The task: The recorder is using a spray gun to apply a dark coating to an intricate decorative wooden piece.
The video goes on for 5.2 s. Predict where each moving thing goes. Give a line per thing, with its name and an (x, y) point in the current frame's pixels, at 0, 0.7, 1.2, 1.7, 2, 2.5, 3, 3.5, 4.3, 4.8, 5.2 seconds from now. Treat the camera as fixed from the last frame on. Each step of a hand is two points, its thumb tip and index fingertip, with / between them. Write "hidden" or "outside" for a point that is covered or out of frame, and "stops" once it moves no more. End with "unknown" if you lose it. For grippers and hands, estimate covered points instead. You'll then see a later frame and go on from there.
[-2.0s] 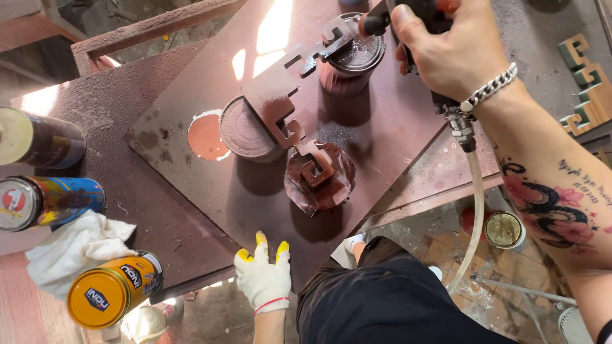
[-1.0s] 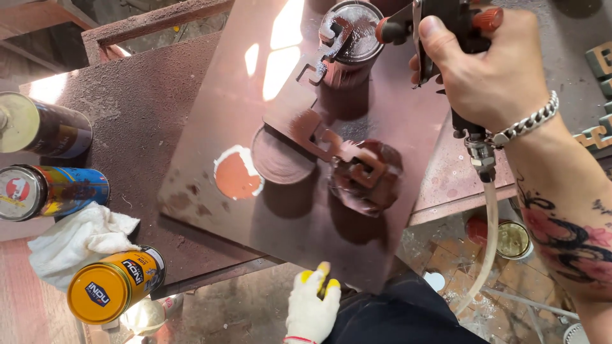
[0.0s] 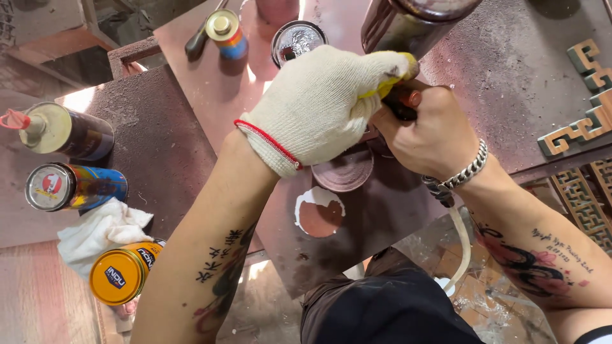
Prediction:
black spray gun with metal paint cup: (402, 72) (399, 75) (383, 71) (364, 53) (358, 55) (351, 55) (366, 61) (440, 106) (397, 118) (383, 104) (416, 87)
paint-stained rectangular board: (306, 143) (306, 143) (306, 143) (303, 132) (303, 133) (304, 134) (303, 132) (300, 131) (306, 130) (304, 129) (310, 129)
left hand: (372, 96)/(406, 64) (365, 95)/(408, 59) (323, 109)/(351, 42) (290, 231)/(275, 211) (296, 238)/(281, 217) (296, 237)/(283, 217) (296, 235)/(282, 217) (296, 237)/(283, 219) (300, 237)/(287, 223) (302, 237)/(288, 222) (297, 216)/(281, 204)
right hand: (376, 109)/(377, 105) (373, 102)/(372, 89) (366, 96)/(367, 94) (347, 68)/(354, 78) (341, 69)/(348, 78) (334, 70)/(340, 75) (355, 78)/(361, 90) (421, 120)/(422, 131) (384, 134)/(382, 141) (369, 121)/(368, 124) (402, 104)/(399, 102)

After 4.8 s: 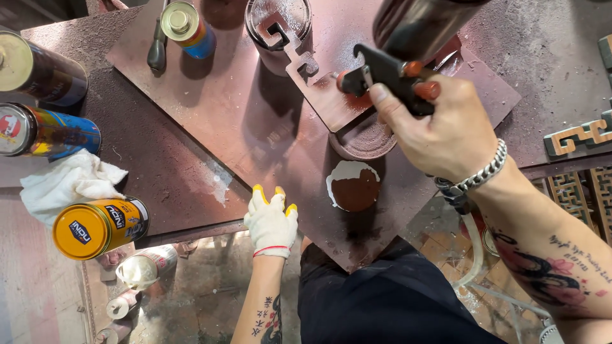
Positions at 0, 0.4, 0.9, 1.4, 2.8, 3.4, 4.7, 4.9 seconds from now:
black spray gun with metal paint cup: (394, 76) (435, 59) (528, 75) (532, 104) (427, 91) (375, 95) (493, 116) (457, 139)
paint-stained rectangular board: (308, 97) (314, 97) (313, 90) (305, 102) (293, 108) (290, 112) (298, 112) (293, 113)
carved L-shaped wooden piece: (333, 103) (333, 103) (340, 94) (331, 105) (388, 62) stops
left hand: (293, 209)/(281, 192) (290, 188)/(274, 174) (309, 99)/(315, 99) (299, 234)/(301, 242) (303, 238)/(295, 204) (310, 241)/(303, 209) (317, 240)/(309, 209) (315, 239)/(308, 210)
right hand: (375, 94)/(374, 98) (415, 78)/(413, 76) (501, 94)/(490, 86) (509, 119)/(500, 107) (405, 102)/(418, 113) (358, 111)/(366, 131) (471, 150)/(456, 155) (428, 161)/(424, 186)

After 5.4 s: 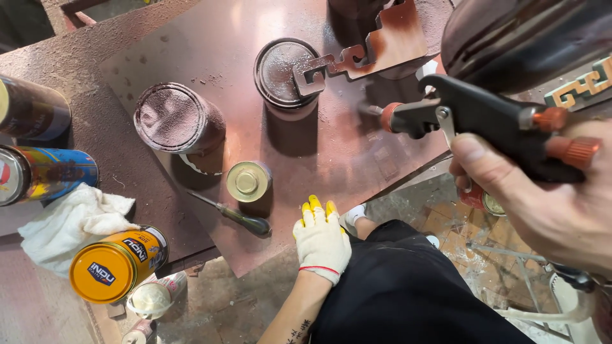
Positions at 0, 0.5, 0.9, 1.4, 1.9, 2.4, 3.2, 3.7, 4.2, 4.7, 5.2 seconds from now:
black spray gun with metal paint cup: (486, 119) (471, 130) (487, 126) (520, 132) (493, 146) (491, 151) outside outside (517, 111) outside outside
paint-stained rectangular board: (295, 107) (294, 108) (293, 105) (298, 104) (299, 105) (300, 105) (310, 98) (311, 97) (305, 96) (314, 86) (310, 85)
carved L-shaped wooden piece: (397, 40) (397, 40) (397, 40) (397, 40) (397, 40) (397, 40) (397, 40) (397, 40) (397, 40) (403, 49) (381, 83)
left hand: (340, 231)/(328, 203) (338, 232)/(325, 203) (335, 231)/(324, 202) (334, 232)/(324, 202) (334, 232)/(325, 202) (334, 230)/(325, 203) (338, 230)/(328, 203) (337, 230)/(326, 204) (340, 228)/(326, 202) (305, 213)/(295, 197) (270, 185)/(221, 169)
right hand: (461, 144)/(471, 148) (453, 153)/(476, 170) (462, 150)/(469, 142) (494, 146)/(494, 153) (475, 165)/(471, 158) (480, 170)/(477, 152) outside outside (512, 136)/(507, 144) outside/(582, 98) (589, 75)/(587, 84)

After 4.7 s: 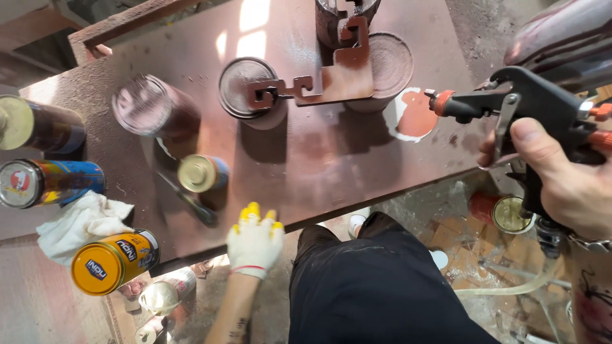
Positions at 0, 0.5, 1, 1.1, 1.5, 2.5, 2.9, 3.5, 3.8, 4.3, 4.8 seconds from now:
black spray gun with metal paint cup: (540, 107) (517, 92) (498, 101) (499, 100) (476, 84) (475, 65) (444, 131) (454, 141) (446, 144) (408, 158) (395, 171)
paint-stained rectangular board: (287, 110) (288, 108) (278, 119) (277, 119) (280, 118) (276, 117) (279, 117) (273, 114) (278, 112) (277, 126) (291, 145)
carved L-shaped wooden piece: (347, 78) (327, 110) (314, 113) (314, 113) (314, 113) (314, 113) (314, 113) (312, 109) (326, 98) (340, 78) (332, 82)
left hand: (277, 227)/(270, 212) (245, 200)/(203, 185) (217, 191)/(186, 182) (218, 191)/(186, 189) (223, 194)/(190, 189) (221, 195)/(189, 196) (222, 195)/(190, 191) (234, 209)/(199, 201) (261, 230)/(232, 216) (265, 270)/(258, 247) (257, 289)/(254, 283)
right hand: (519, 127)/(495, 124) (493, 104)/(494, 112) (484, 115)/(485, 113) (483, 116)/(484, 111) (462, 100)/(459, 99) (460, 81)/(461, 90) (441, 148)/(434, 126) (440, 162)/(441, 161) (436, 161)/(435, 158) (395, 171)/(394, 164) (382, 184)/(380, 172)

